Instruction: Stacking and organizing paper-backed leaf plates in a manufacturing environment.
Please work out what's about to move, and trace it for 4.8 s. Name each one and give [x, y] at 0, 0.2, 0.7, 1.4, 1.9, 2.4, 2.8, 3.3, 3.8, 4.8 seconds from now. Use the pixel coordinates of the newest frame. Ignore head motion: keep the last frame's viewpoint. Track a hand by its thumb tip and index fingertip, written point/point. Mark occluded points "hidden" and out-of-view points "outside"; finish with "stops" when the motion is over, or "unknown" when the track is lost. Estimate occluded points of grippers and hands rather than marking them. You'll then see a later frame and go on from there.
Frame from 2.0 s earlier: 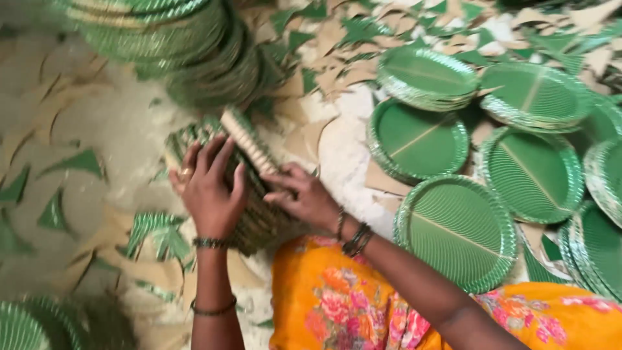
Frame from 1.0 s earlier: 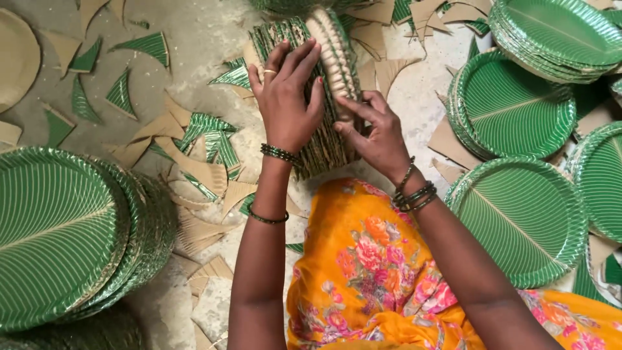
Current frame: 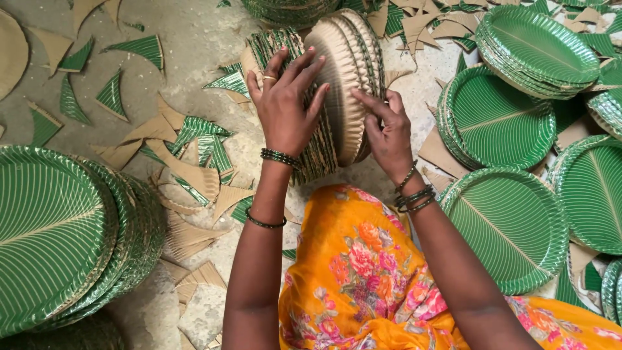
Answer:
stack of green paper-backed leaf plates: [294, 109] [293, 108] [293, 109] [289, 110] [291, 107] [287, 108] [281, 105] [290, 98] [338, 70] [300, 101]
bundle of green leaf plates: [347, 86] [338, 81] [345, 84] [339, 86] [340, 83] [339, 82] [347, 80] [390, 52] hidden hidden
left hand: [326, 86]/[322, 59] [327, 86]/[322, 61] [314, 103]/[318, 52] [325, 92]/[320, 53] [317, 105]/[320, 49] [321, 99]/[320, 50] [321, 99]/[318, 60] [326, 101]/[332, 73] [319, 86]/[318, 25] [311, 90]/[320, 29]
right hand: [368, 116]/[356, 89] [344, 123]/[341, 99] [356, 118]/[347, 97] [343, 124]/[340, 99] [333, 136]/[339, 100] [327, 138]/[338, 94] [349, 121]/[352, 87] [366, 92]/[430, 38] [533, 79]/[558, 54] [341, 133]/[337, 102]

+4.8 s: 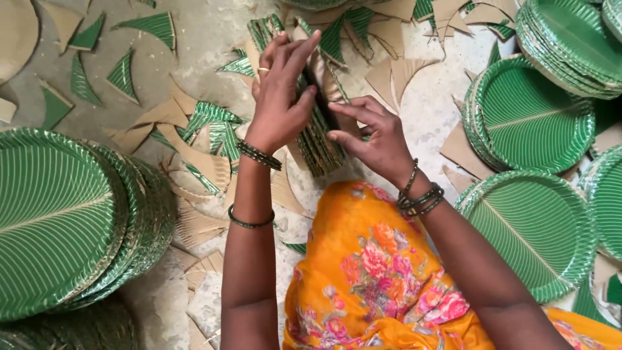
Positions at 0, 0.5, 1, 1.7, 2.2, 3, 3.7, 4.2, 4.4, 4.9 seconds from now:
left hand: [308, 92]/[316, 34] [323, 99]/[317, 37] [326, 98]/[315, 37] [328, 96]/[311, 34] [324, 86]/[316, 32] [322, 102]/[319, 36] stops
right hand: [335, 135]/[332, 105] [356, 112]/[349, 85] [348, 123]/[338, 101] [330, 132]/[332, 97] [344, 126]/[333, 108] [341, 128]/[335, 103] [340, 130]/[341, 94] [339, 131]/[334, 102] [339, 132]/[332, 104] [344, 129]/[335, 106]

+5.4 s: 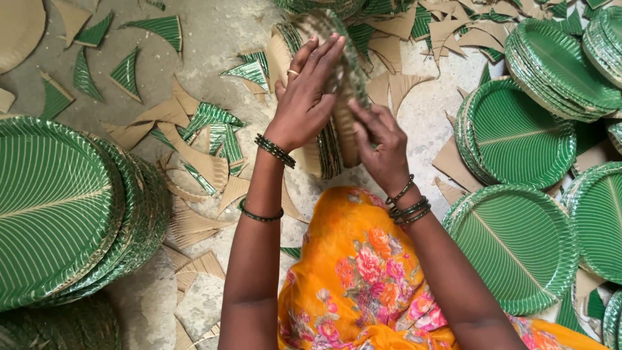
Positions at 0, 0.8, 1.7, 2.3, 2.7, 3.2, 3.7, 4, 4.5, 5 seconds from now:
stack of green paper-backed leaf plates: [305, 103] [306, 103] [299, 103] [298, 100] [290, 95] [328, 103] [316, 89] [319, 99] [344, 64] [334, 65]
bundle of green leaf plates: [344, 83] [344, 79] [347, 79] [346, 77] [339, 76] [404, 94] hidden hidden hidden hidden
left hand: [331, 96]/[342, 39] [339, 99]/[343, 39] [321, 114]/[336, 42] [328, 94]/[336, 32] [322, 91]/[328, 32] [330, 101]/[341, 57] [306, 64]/[309, 43] [322, 72]/[321, 43] [373, 53]/[388, 14] [358, 63]/[366, 16]
right hand: [354, 128]/[351, 103] [351, 130]/[349, 104] [354, 131]/[363, 91] [352, 122]/[345, 99] [347, 127]/[346, 95] [418, 110]/[458, 80] outside outside [433, 108]/[432, 89] [367, 103]/[369, 82]

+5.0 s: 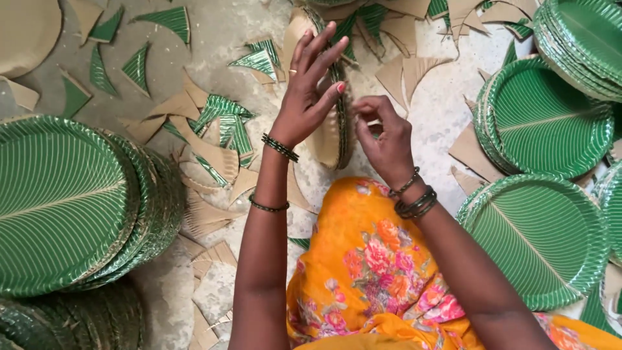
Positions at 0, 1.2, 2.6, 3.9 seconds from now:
stack of green paper-backed leaf plates: [319, 89] [321, 85] [316, 57] [328, 96]
batch of green leaf plates: [53, 204] [53, 204] [2, 221] [264, 121]
left hand: [343, 85]/[345, 41] [347, 89]/[342, 48] [113, 198]/[102, 190] [297, 80]/[277, 39]
right hand: [357, 121]/[358, 100] [351, 122]/[349, 91] [351, 113]/[369, 70] [323, 110]/[317, 88]

